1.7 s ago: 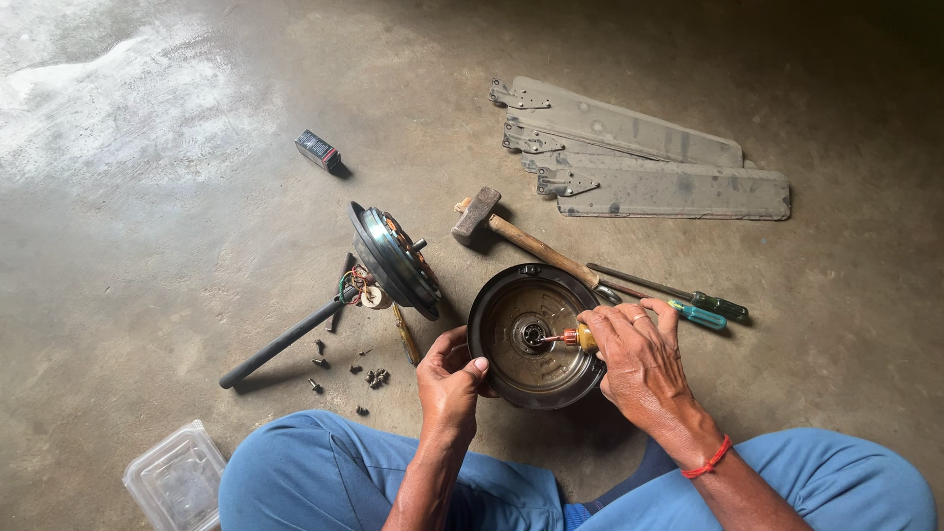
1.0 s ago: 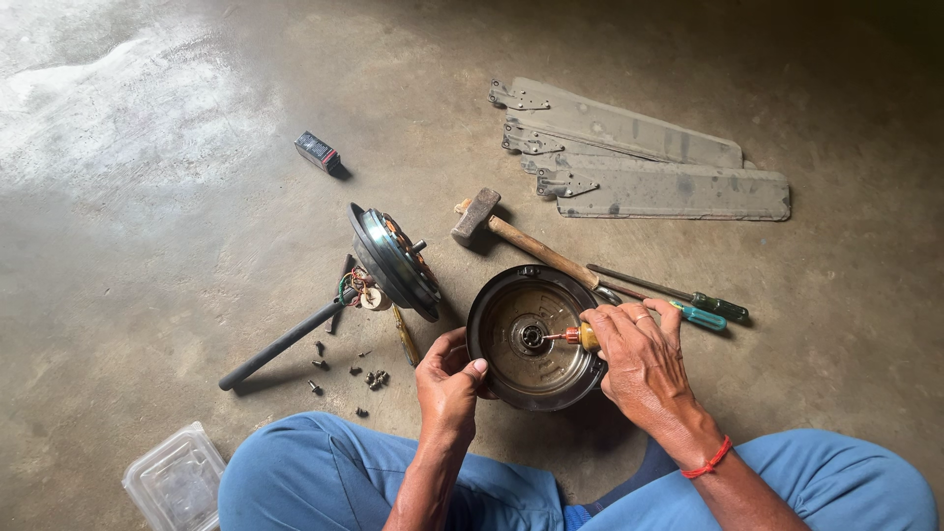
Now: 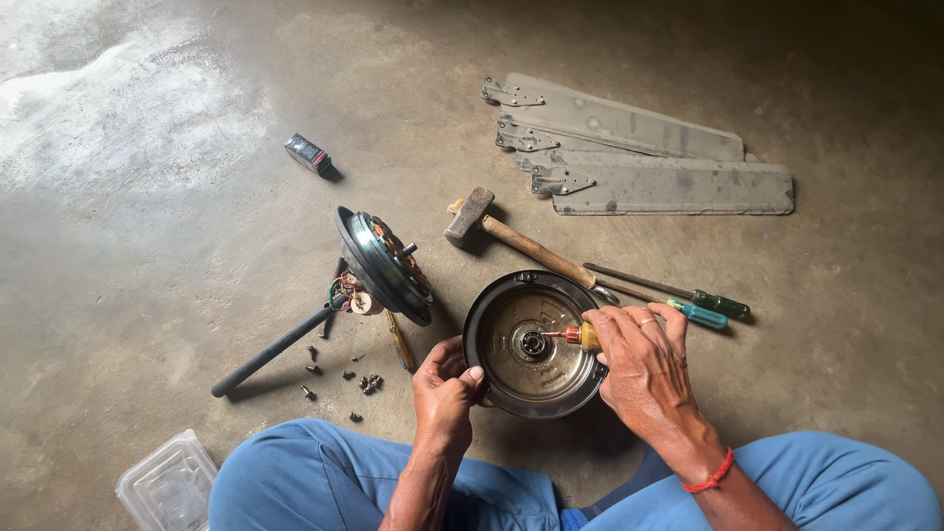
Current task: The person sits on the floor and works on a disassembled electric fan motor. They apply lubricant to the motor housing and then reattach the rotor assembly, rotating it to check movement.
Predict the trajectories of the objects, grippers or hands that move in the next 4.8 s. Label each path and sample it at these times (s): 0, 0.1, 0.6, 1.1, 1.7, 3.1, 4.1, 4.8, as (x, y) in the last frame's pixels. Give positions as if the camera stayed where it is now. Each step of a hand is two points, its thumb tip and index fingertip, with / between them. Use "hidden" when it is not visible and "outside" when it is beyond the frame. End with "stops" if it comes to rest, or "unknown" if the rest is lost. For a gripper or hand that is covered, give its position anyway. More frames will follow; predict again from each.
yellow oil bottle with red nozzle: (590, 336) (591, 335) (598, 333) (586, 337) (578, 340) (569, 342) (585, 336) (603, 331)
right hand: (615, 352)/(588, 311) (614, 352)/(590, 311) (609, 351)/(597, 307) (606, 352)/(584, 314) (602, 355)/(574, 317) (593, 352)/(566, 320) (593, 354)/(580, 312) (597, 353)/(599, 302)

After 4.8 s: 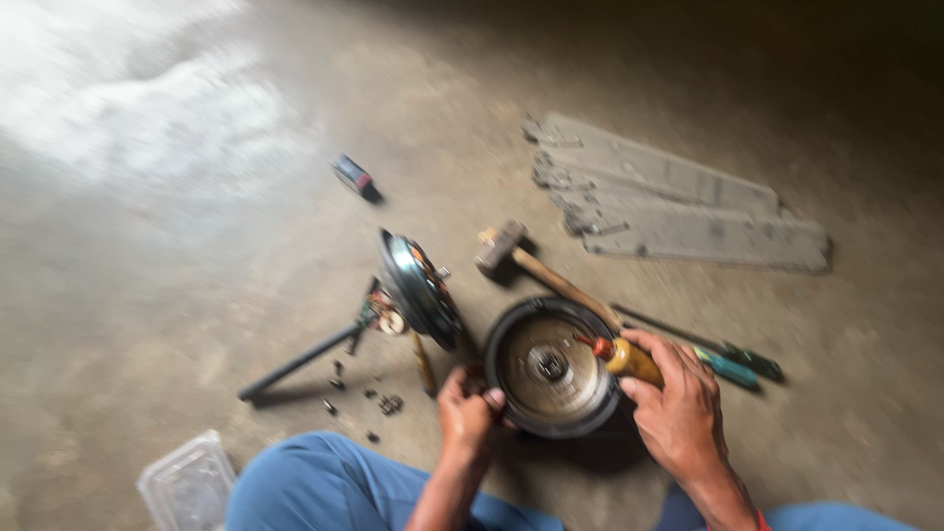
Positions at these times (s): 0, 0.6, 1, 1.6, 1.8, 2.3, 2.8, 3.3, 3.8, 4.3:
yellow oil bottle with red nozzle: (631, 361) (496, 293) (483, 284) (480, 283) (480, 281) (517, 301) (664, 306) (735, 287) (737, 281) (760, 269)
round black motor housing cover: (553, 366) (547, 379) (541, 375) (542, 376) (541, 377) (539, 376) (526, 359) (520, 358) (558, 343) (558, 343)
left hand: (498, 392)/(494, 366) (499, 397)/(490, 370) (495, 396)/(483, 369) (495, 396)/(484, 370) (494, 396)/(483, 370) (492, 395)/(480, 367) (476, 384)/(470, 362) (468, 384)/(462, 363) (501, 383)/(485, 340) (729, 313)/(766, 255)
right hand: (625, 383)/(629, 332) (501, 313)/(497, 268) (498, 304)/(483, 263) (501, 297)/(484, 259) (498, 294)/(483, 257) (507, 316)/(516, 272) (636, 315)/(649, 283) (712, 291)/(735, 276) (700, 285)/(731, 271) (711, 274)/(733, 255)

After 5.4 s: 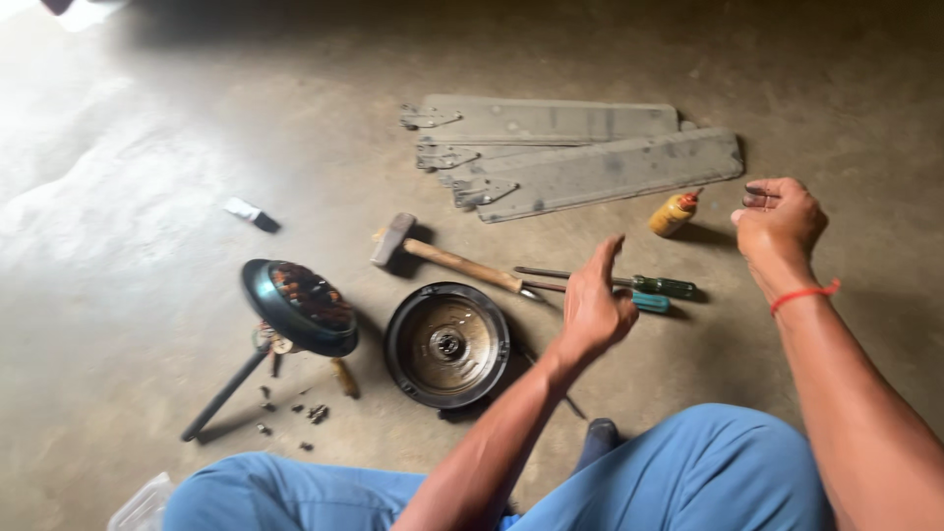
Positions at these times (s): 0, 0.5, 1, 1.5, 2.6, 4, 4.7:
fan motor with copper coils and downrod: (299, 307) (299, 307) (299, 307) (299, 307) (305, 288) (259, 319) (217, 398)
left hand: (619, 294)/(618, 237) (440, 370)/(431, 342) (354, 379)/(348, 363) (333, 350)/(336, 345) (244, 332)/(282, 301) (233, 342)/(242, 318) (198, 431)/(220, 399)
right hand: (737, 217)/(749, 192) (495, 298)/(483, 281) (445, 299)/(450, 313) (493, 331)/(491, 315) (502, 319)/(508, 302) (492, 321)/(499, 304) (462, 338)/(463, 322)

